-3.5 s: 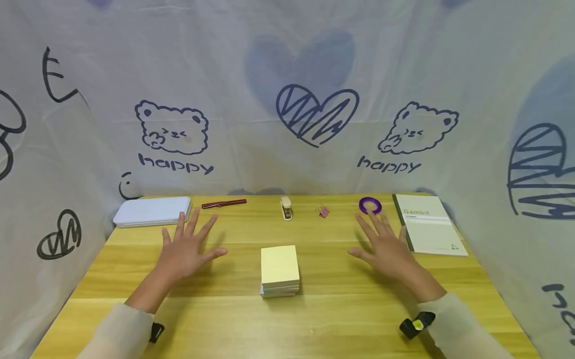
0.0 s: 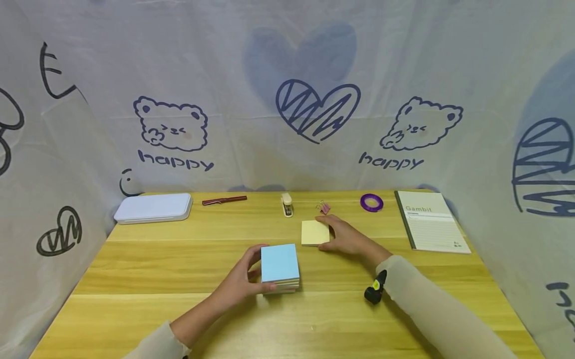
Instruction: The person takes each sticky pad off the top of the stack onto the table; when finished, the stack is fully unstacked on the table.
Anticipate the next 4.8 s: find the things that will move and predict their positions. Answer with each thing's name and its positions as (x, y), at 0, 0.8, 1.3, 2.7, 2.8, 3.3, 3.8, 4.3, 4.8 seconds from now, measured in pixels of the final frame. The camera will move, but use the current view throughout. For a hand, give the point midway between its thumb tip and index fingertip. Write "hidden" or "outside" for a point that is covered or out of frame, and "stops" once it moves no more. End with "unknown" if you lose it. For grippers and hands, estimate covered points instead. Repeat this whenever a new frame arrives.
blue sticky note pad: (279, 262) (279, 262) (279, 262) (280, 261) (284, 260) (316, 246) (344, 232) (349, 233) (349, 232)
right hand: (314, 229) (311, 227) (296, 242) (284, 256) (286, 255) (316, 241) (343, 229) stops

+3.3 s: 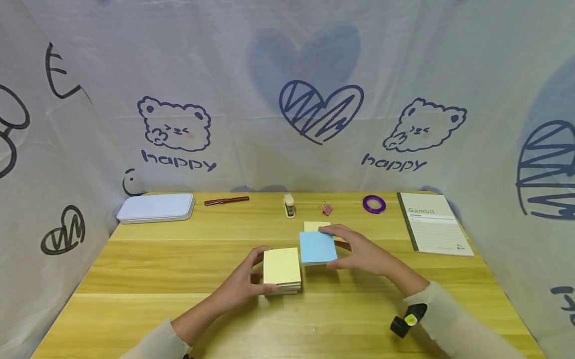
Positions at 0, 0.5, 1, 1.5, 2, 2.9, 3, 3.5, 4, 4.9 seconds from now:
blue sticky note pad: (318, 247) (346, 233) (351, 234) stops
yellow sticky note pad: (281, 266) (281, 266) (281, 266) (281, 266) (281, 266) (282, 266) (283, 266) (283, 265) (321, 252) (383, 232)
right hand: (319, 242) (345, 230) (349, 230) (349, 230) (348, 227) (287, 261) (286, 261) (288, 259) (324, 246) (381, 227)

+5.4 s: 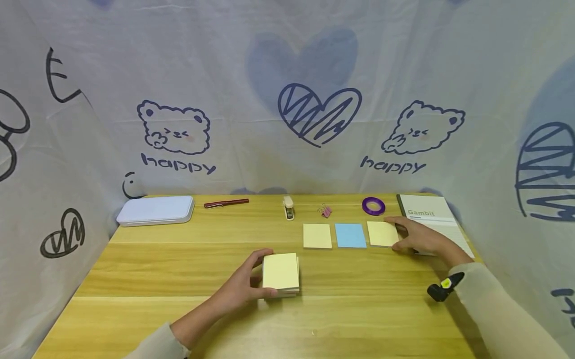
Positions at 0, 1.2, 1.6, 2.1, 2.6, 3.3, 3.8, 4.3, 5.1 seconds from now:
yellow sticky note pad: (280, 271) (280, 271) (280, 271) (280, 271) (294, 268) (322, 264) (320, 271) stops
right hand: (380, 229) (325, 246) (294, 258) (282, 266) (295, 262) (321, 259) (320, 265) (314, 262) (286, 269)

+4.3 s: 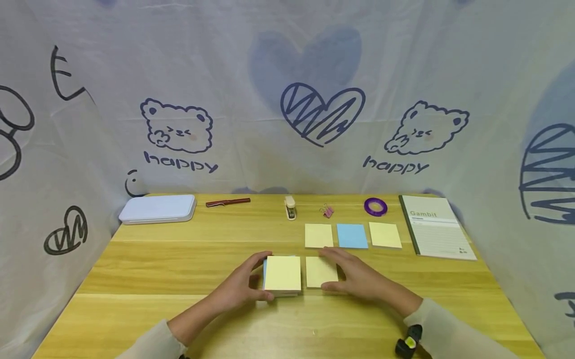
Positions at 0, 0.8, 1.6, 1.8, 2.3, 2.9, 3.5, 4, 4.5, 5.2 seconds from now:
yellow sticky note pad: (283, 273) (283, 273) (301, 271) (314, 271) (352, 269) (363, 272) stops
right hand: (316, 262) (288, 269) (302, 266) (315, 265) (349, 264) (358, 266) (355, 263) (319, 262) (286, 267) (287, 267)

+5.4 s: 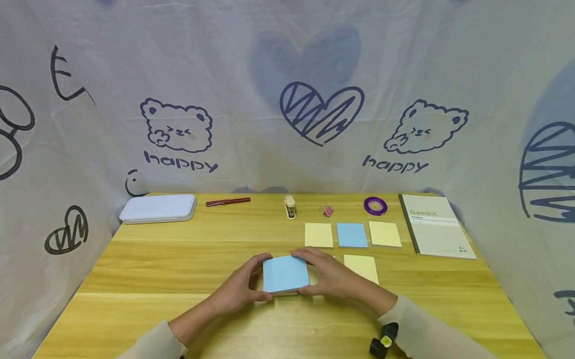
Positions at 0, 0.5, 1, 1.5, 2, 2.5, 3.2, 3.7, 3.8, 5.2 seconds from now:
blue sticky note pad: (290, 272) (325, 274) (378, 271) (401, 271) stops
blue sticky note pad: hidden (280, 274) (280, 274) (280, 274) (280, 274) (280, 274) (280, 274) (281, 275) (283, 274) (323, 317)
right hand: (293, 266) (325, 267) (373, 265) (396, 266) (394, 265) (358, 256) (284, 264) (282, 269) (283, 269) (320, 307)

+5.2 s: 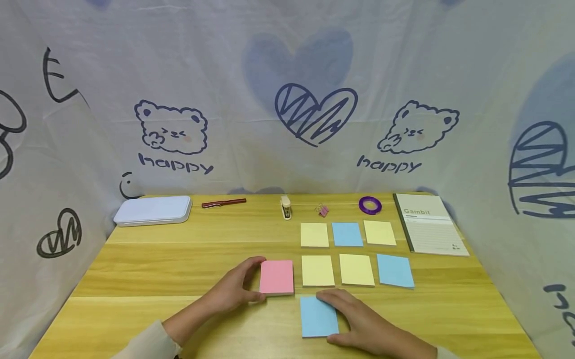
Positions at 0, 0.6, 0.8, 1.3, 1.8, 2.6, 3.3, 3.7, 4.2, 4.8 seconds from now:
pink sticky note pad: (277, 276) (277, 276) (277, 276) (276, 277) (283, 275) (336, 302) (363, 313) (358, 318) stops
right hand: (316, 307) (295, 279) (283, 272) (276, 271) (281, 270) (331, 294) (353, 305) (348, 296) (304, 275) (273, 273)

